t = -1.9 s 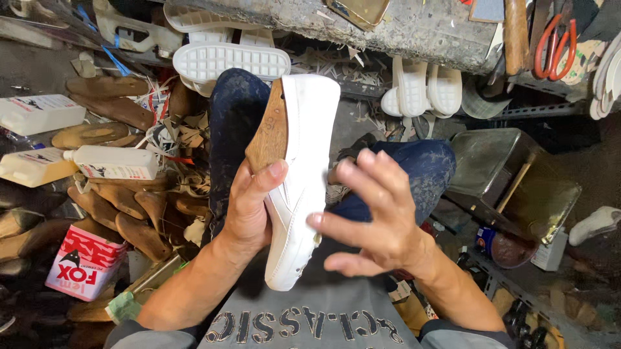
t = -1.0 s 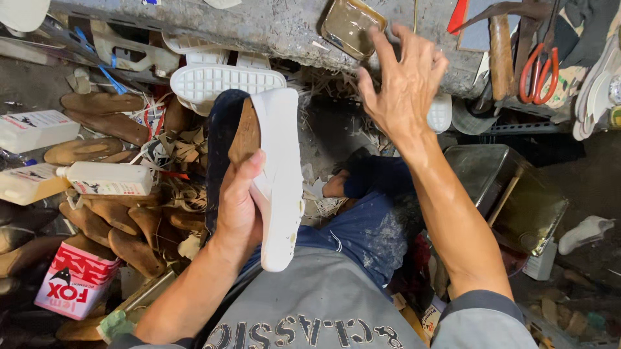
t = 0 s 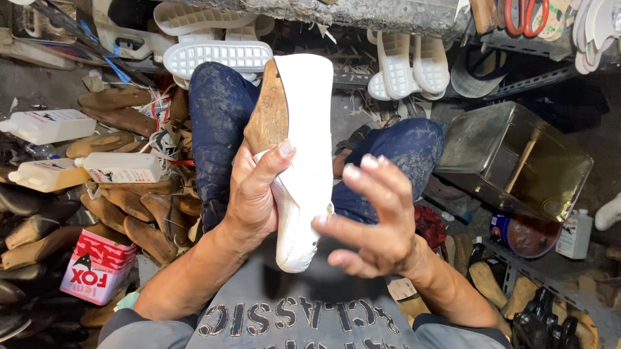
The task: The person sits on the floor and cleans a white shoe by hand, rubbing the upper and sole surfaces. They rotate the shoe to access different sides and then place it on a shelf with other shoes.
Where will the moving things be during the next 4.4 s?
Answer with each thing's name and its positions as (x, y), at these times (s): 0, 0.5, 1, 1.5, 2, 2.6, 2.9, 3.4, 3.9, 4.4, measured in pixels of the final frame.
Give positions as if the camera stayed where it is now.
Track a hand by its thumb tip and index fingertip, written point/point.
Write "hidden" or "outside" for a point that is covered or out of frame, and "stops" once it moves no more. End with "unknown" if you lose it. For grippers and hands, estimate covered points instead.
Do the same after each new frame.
white shoe on wooden last: (301, 160) (296, 164) (290, 158) (278, 141) (257, 124) (262, 114) (274, 110) (302, 149) (306, 170) (294, 163)
left hand: (288, 151)/(289, 118) (284, 147)/(287, 125) (279, 140)/(284, 118) (260, 135)/(276, 117) (236, 110)/(264, 107) (246, 90)/(262, 91) (255, 85)/(262, 75) (287, 124)/(289, 109) (292, 140)/(294, 129) (279, 132)/(294, 135)
right hand: (338, 269)/(317, 224) (330, 268)/(318, 221) (317, 277)/(300, 240) (313, 176)/(305, 135) (330, 44)/outside (326, 7)/outside (326, 149)/(324, 103) (340, 254)/(324, 209) (322, 274)/(317, 242) (362, 121)/(364, 85)

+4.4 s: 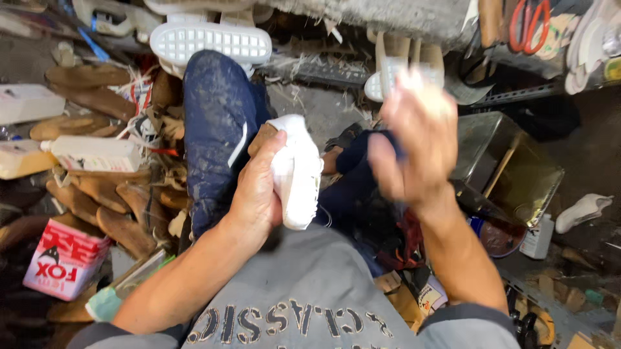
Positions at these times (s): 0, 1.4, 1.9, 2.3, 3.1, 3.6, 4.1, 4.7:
white shoe on wooden last: (296, 172) (314, 173) (320, 190) (321, 195) (320, 204) stops
left hand: (284, 140)/(297, 141) (292, 139)/(297, 149) (298, 157)/(292, 174) (300, 163)/(296, 178) (302, 172)/(305, 174) (298, 170)/(297, 183) (298, 169)/(295, 184) (325, 167)/(333, 176)
right hand: (380, 142)/(387, 107) (343, 240)/(335, 214) (342, 254)/(341, 224) (359, 267)/(343, 222) (375, 297)/(344, 250) (347, 299)/(333, 260) (339, 287)/(330, 255) (433, 193)/(425, 155)

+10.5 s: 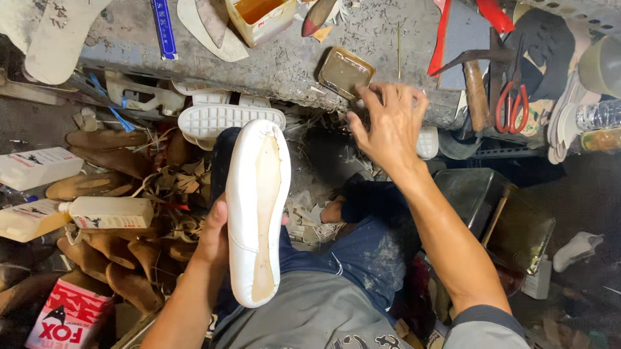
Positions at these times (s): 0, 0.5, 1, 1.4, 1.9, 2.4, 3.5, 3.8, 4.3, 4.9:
white quilted shoe on wooden last: (258, 211) (304, 242) (321, 261) (320, 262) (318, 265) (293, 249) (309, 232) (322, 251) (327, 264) (303, 252)
left hand: (221, 209)/(265, 194) (301, 275)/(300, 206) (313, 307)/(314, 230) (313, 309)/(313, 237) (308, 309)/(311, 239) (290, 267)/(286, 210) (303, 233)/(303, 191) (313, 261)/(316, 215) (317, 277)/(323, 230) (297, 245)/(299, 206)
right hand: (351, 121)/(359, 97) (365, 261)/(369, 210) (365, 278)/(362, 232) (368, 297)/(353, 260) (385, 268)/(363, 220) (378, 210)/(375, 173) (347, 248)/(345, 197) (362, 283)/(354, 250) (379, 276)/(365, 235) (347, 291)/(329, 262)

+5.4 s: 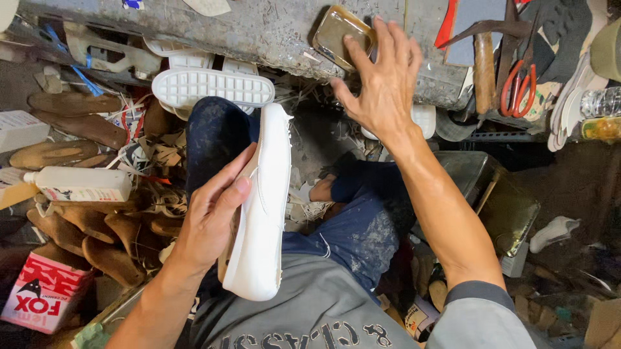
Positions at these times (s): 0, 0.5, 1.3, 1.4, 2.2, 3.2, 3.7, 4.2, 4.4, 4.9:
white quilted shoe on wooden last: (261, 206) (276, 203) (309, 245) (308, 247) (303, 256) (270, 226) (263, 189) (300, 191) (306, 205) (319, 224)
left hand: (246, 186)/(252, 154) (264, 185)/(269, 148) (302, 242)/(306, 193) (303, 245)/(306, 195) (295, 255)/(302, 208) (256, 223)/(269, 177) (249, 178)/(248, 141) (287, 187)/(284, 141) (295, 204)/(295, 156) (308, 232)/(307, 177)
right hand: (333, 80)/(352, 41) (351, 205)/(352, 163) (340, 305)/(324, 260) (342, 313)/(320, 271) (366, 255)/(342, 210) (353, 102)/(373, 62) (348, 81)/(361, 46) (337, 280)/(323, 224) (337, 306)/(315, 262) (363, 297)/(334, 247)

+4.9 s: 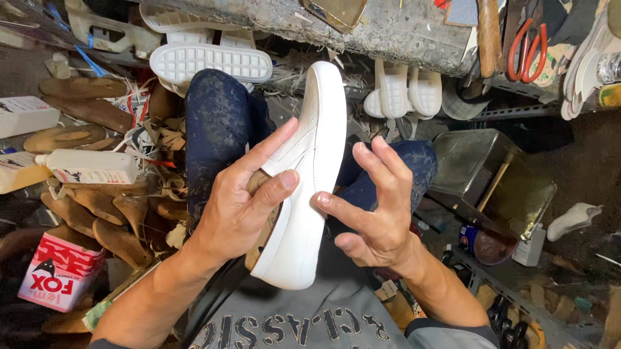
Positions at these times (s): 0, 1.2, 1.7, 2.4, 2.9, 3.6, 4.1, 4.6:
white quilted shoe on wooden last: (305, 177) (266, 160) (255, 129) (300, 169) (304, 178) (311, 192) (308, 190) (273, 172)
left hand: (292, 182)/(294, 131) (257, 142)/(258, 113) (238, 111)/(237, 84) (294, 152)/(290, 114) (299, 166)/(295, 124) (301, 188)/(302, 140) (298, 191)/(297, 141) (266, 154)/(268, 125)
right hand: (349, 248)/(321, 202) (337, 55)/(349, 4) (351, 46)/(360, 32) (332, 265)/(318, 218) (344, 303)/(317, 261) (346, 280)/(323, 235) (355, 268)/(326, 220) (345, 80)/(361, 37)

